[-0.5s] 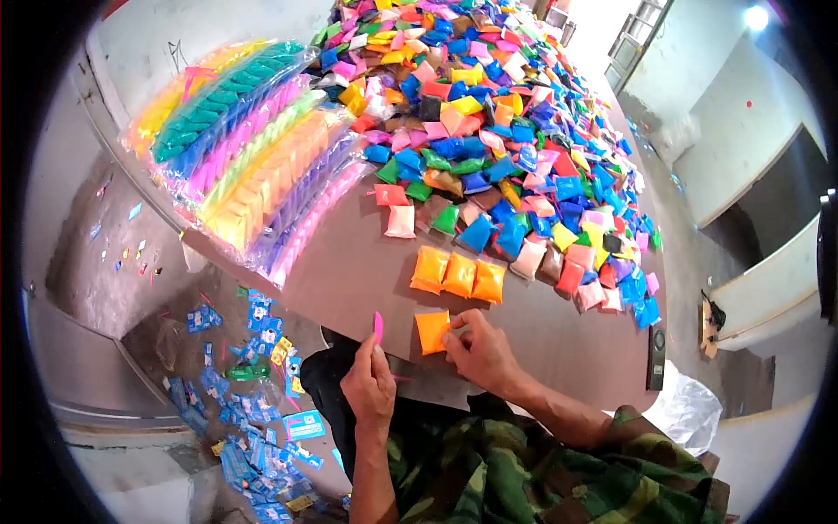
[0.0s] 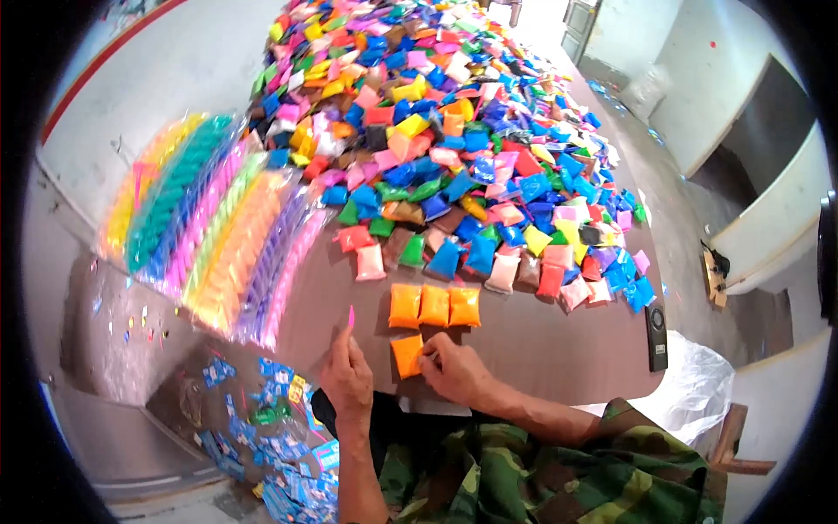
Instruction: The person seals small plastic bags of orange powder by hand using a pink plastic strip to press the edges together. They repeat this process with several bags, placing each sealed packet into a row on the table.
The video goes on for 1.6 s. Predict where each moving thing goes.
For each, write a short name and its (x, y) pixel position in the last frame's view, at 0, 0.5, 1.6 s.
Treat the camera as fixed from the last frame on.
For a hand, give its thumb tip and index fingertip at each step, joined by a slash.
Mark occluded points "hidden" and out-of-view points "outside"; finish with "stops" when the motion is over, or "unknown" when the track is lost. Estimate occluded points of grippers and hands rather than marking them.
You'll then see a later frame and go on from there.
pink plastic strip: (351, 318) (347, 308) (375, 325)
left hand: (351, 341)/(348, 328) (344, 325)/(342, 316) (371, 344)/(360, 331)
right hand: (422, 359)/(432, 350) (417, 359)/(426, 352) (435, 369)/(424, 370)

